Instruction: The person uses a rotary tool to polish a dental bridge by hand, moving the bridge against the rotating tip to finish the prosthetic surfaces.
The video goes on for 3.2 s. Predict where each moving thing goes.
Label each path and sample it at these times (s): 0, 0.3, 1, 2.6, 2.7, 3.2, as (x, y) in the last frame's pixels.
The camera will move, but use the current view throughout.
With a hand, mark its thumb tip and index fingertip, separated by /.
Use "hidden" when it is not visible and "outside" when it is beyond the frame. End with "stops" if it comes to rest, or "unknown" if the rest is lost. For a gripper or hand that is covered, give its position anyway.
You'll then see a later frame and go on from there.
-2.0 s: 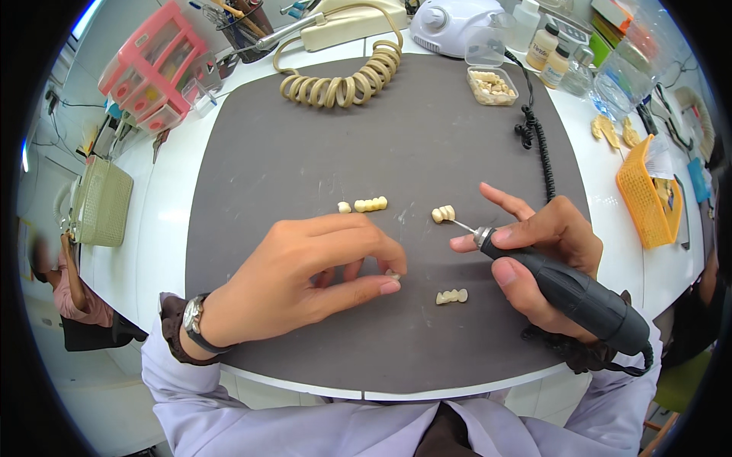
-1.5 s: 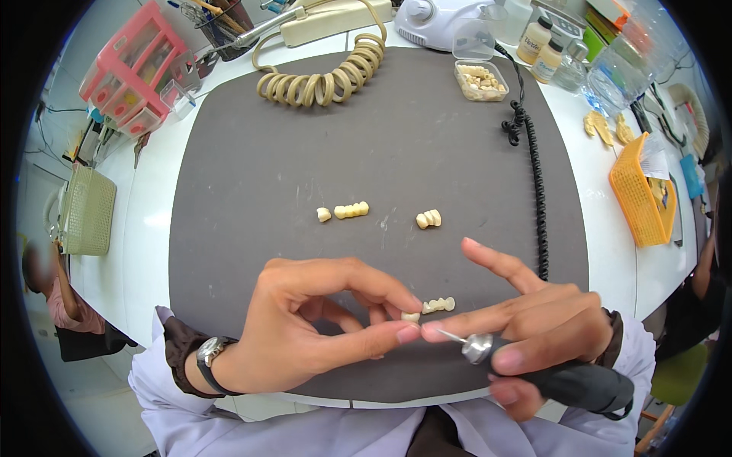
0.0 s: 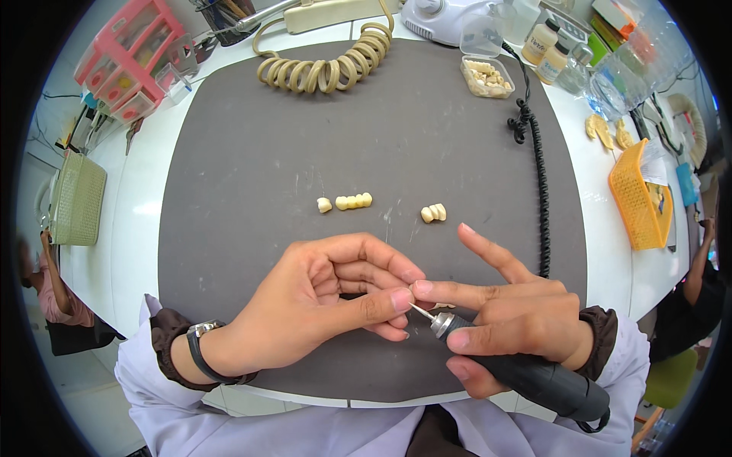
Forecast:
black rotary tool handpiece: (526, 372) (528, 370) (533, 366) (543, 365) stops
small ivory dental crown piece: (409, 292) (409, 295) (425, 305) (426, 309) stops
left hand: (405, 298)/(415, 272) (409, 306)/(415, 276) (420, 320)/(419, 293) (420, 322)/(418, 297) stops
right hand: (447, 362)/(443, 347) (449, 363)/(455, 350) (455, 360)/(444, 350) (457, 355)/(466, 344) (456, 353)/(467, 342) (464, 345)/(469, 344)

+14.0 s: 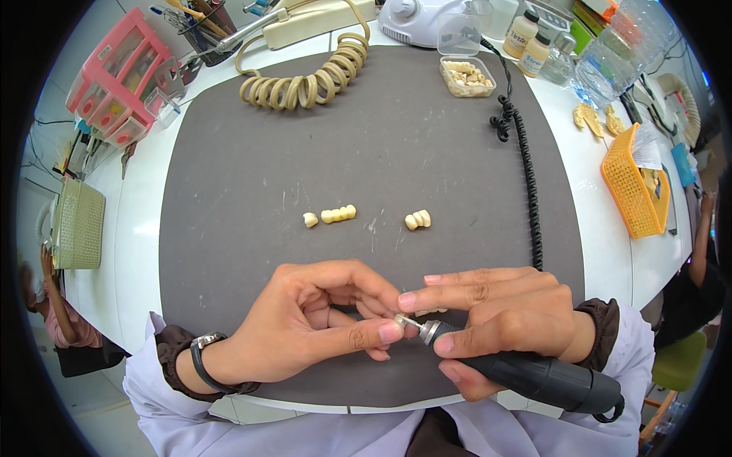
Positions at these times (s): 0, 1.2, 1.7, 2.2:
black rotary tool handpiece: (526, 372) (522, 376) (517, 380) (506, 384)
small ivory dental crown piece: (400, 320) (399, 319) (395, 318) (384, 319)
left hand: (397, 332)/(400, 304) (391, 330)/(400, 306) (386, 329)/(392, 305) (379, 329)/(385, 305)
right hand: (441, 352)/(445, 347) (435, 357)/(437, 351) (431, 359)/(434, 352) (421, 359)/(424, 353)

